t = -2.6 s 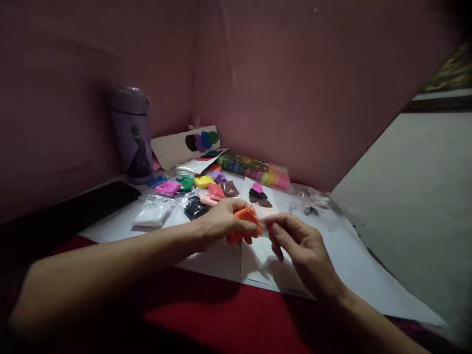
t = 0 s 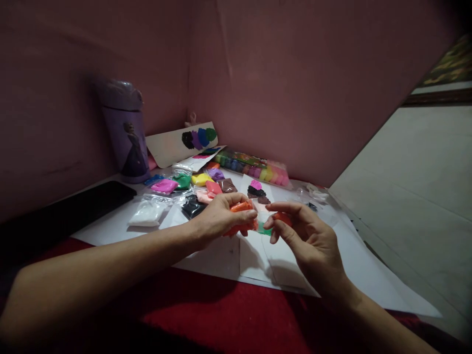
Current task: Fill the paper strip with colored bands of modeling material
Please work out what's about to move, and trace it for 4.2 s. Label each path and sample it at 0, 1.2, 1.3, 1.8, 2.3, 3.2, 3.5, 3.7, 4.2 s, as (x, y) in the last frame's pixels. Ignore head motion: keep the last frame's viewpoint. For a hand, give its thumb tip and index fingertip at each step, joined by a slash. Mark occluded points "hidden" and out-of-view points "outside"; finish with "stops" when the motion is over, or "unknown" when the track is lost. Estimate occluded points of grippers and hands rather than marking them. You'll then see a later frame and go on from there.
clear packet of orange clay: (243, 218) (247, 227) (247, 228) (258, 216) stops
left hand: (263, 212)/(254, 216) (267, 206)/(259, 226) (267, 209)/(258, 227) (266, 216)/(257, 222) (267, 222)/(259, 239) (263, 212)/(254, 229) (261, 213)/(255, 228) (259, 218)/(255, 230) (260, 225)/(255, 236)
right hand: (277, 219)/(272, 208) (265, 223)/(265, 239) (263, 227)/(262, 238) (269, 223)/(268, 228) (268, 234)/(262, 239) (270, 220)/(273, 224) (274, 237)/(268, 217) (272, 236)/(260, 224) (267, 231)/(258, 226)

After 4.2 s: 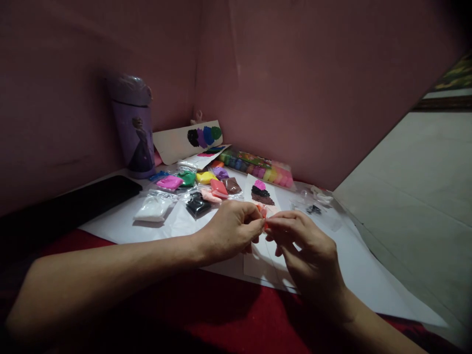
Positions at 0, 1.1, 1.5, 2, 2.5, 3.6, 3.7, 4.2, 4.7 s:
right hand: (273, 230)/(264, 225) (277, 221)/(273, 227) (270, 232)/(262, 233) (273, 220)/(272, 231) (273, 223)/(271, 226) (267, 232)/(265, 237) (267, 230)/(267, 237) (267, 232)/(269, 239) (269, 242)/(270, 251)

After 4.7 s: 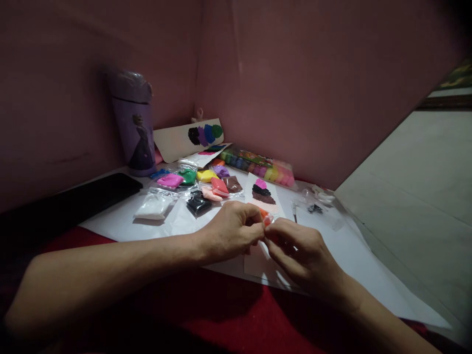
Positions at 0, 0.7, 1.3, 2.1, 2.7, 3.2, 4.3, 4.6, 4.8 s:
small lump of orange clay: (268, 222) (268, 226) (269, 230) (272, 232) (275, 232) (277, 232) (276, 228) (273, 233) (277, 228)
right hand: (270, 241)/(271, 250) (269, 231)/(264, 233) (266, 231)/(261, 234) (266, 234)/(266, 240) (267, 237)/(263, 243) (268, 230)/(267, 240) (268, 224)/(267, 235) (266, 234)/(264, 239) (267, 225)/(268, 239)

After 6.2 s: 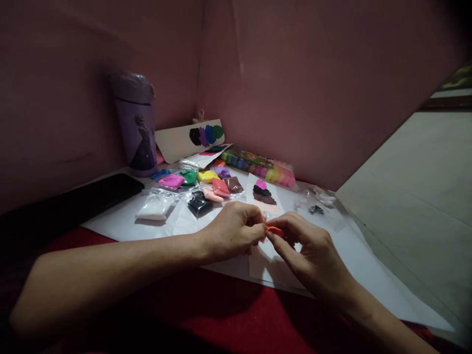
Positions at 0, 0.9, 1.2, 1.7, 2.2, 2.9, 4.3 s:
small lump of orange clay: (275, 230) (285, 221) (284, 222) (284, 221) (285, 215) (286, 215) (283, 220)
left hand: (265, 231)/(264, 239) (264, 236)/(264, 241) (265, 230)/(263, 237) (262, 222)/(261, 229) stops
right hand: (271, 233)/(266, 234) (281, 220)/(278, 229) (283, 221)/(277, 219) (278, 224)/(271, 217) (286, 216)/(273, 210) (291, 212)/(278, 213) (284, 219)/(284, 223)

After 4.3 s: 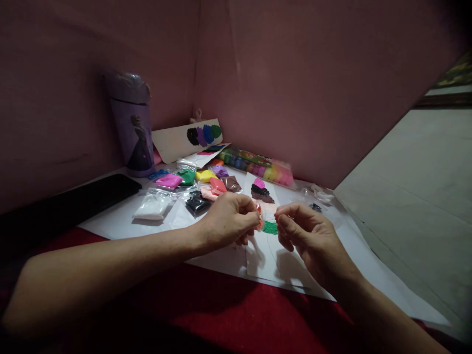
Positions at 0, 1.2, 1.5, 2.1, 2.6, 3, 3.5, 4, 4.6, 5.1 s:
right hand: (279, 216)/(280, 221) (269, 230)/(264, 232) (270, 228)/(265, 230) (273, 227)/(267, 227) (271, 227)/(265, 224) (271, 233)/(264, 227) (276, 234)/(270, 230) (268, 235)/(261, 233) (269, 230)/(268, 230) (272, 232)/(265, 230)

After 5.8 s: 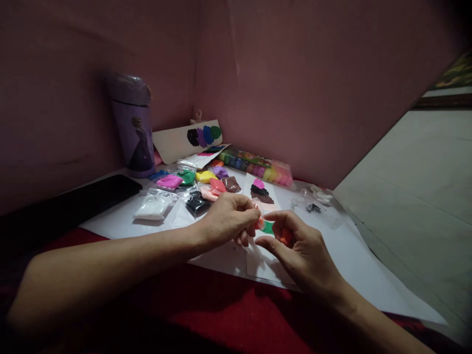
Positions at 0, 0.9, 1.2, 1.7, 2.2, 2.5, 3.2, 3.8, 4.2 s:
clear packet of orange clay: (256, 223) (259, 224) (262, 232) (257, 241) (258, 237) (257, 237) (257, 229) (257, 223) (247, 207)
small lump of orange clay: (285, 237) (289, 235) (295, 232) (289, 237) (289, 234) (274, 235) (273, 244) (273, 234) (275, 229)
left hand: (261, 218)/(262, 225) (268, 213)/(263, 227) (263, 195)/(252, 210) (267, 219)/(268, 219) (263, 203)/(259, 208) (275, 218)/(272, 226) (276, 248)/(268, 248) (263, 203)/(257, 191) (264, 203)/(257, 203)
right hand: (257, 236)/(265, 223) (269, 227)/(265, 222) (274, 221)/(270, 222) (269, 227)/(265, 232) (268, 224)/(266, 230) (269, 215)/(268, 225) (269, 215)/(268, 228) (273, 213)/(271, 225) (277, 208)/(264, 220)

